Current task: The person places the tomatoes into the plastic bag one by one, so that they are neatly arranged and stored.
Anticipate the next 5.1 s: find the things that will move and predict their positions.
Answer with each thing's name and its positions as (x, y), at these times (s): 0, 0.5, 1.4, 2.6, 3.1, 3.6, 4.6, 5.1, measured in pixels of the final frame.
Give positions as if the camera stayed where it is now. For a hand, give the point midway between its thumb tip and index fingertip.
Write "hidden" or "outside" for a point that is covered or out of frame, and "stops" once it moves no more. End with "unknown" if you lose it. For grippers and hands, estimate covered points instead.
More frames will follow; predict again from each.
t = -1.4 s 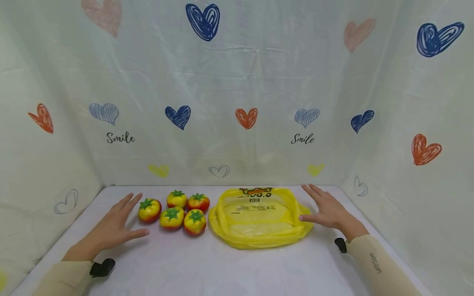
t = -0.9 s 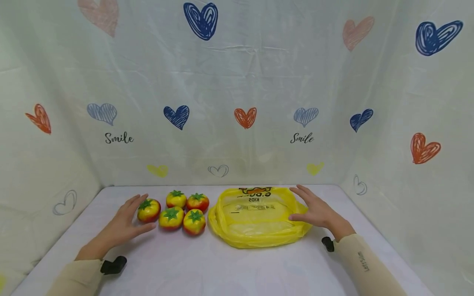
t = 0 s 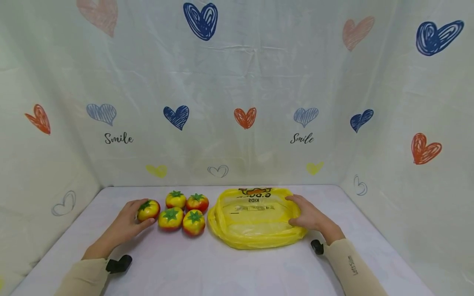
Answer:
yellow and red tomato: (148, 210) (149, 210) (148, 210) (147, 209) (148, 205) (153, 203) (161, 204) (165, 205)
left hand: (147, 213) (147, 212) (146, 211) (143, 210) (144, 206) (149, 204) (159, 205) (163, 206)

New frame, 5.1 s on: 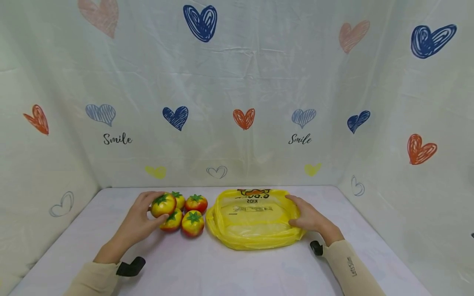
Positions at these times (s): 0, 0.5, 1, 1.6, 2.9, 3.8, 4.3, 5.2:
yellow and red tomato: (164, 206) (169, 205) (179, 205) (197, 206) (236, 207) (258, 202) (269, 202) (276, 203)
left hand: (162, 207) (167, 208) (179, 207) (197, 209) (237, 210) (259, 204) (270, 204) (278, 206)

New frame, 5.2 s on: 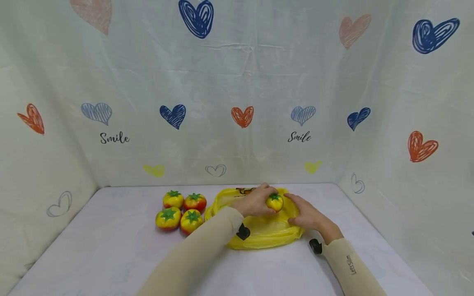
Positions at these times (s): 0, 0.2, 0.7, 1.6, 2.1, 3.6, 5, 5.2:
left hand: (277, 205) (277, 203) (276, 203) (275, 207) (276, 206) (275, 201) (246, 227) (239, 229)

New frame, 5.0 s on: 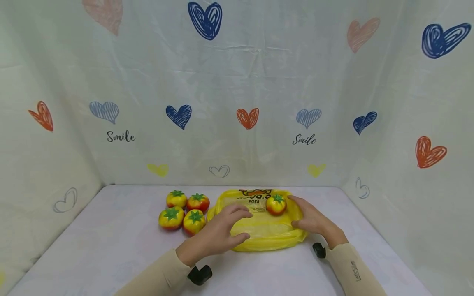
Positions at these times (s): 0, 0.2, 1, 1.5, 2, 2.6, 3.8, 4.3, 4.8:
left hand: (249, 228) (242, 231) (210, 223) (191, 216) (180, 213) (172, 215) stops

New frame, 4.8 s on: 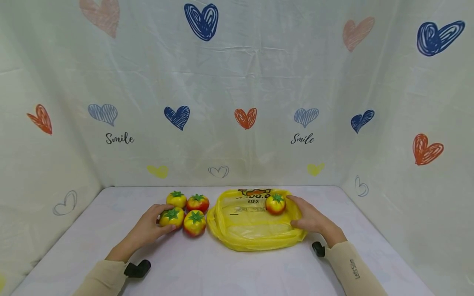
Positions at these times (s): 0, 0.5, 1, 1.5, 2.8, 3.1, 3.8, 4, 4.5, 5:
yellow and red tomato: (172, 218) (171, 217) (171, 217) (170, 215) (175, 212) (178, 212) (184, 209) (190, 207) (208, 207) (222, 208)
left hand: (170, 219) (170, 218) (168, 217) (168, 216) (174, 213) (176, 213) (183, 211) (189, 210) (207, 209) (222, 210)

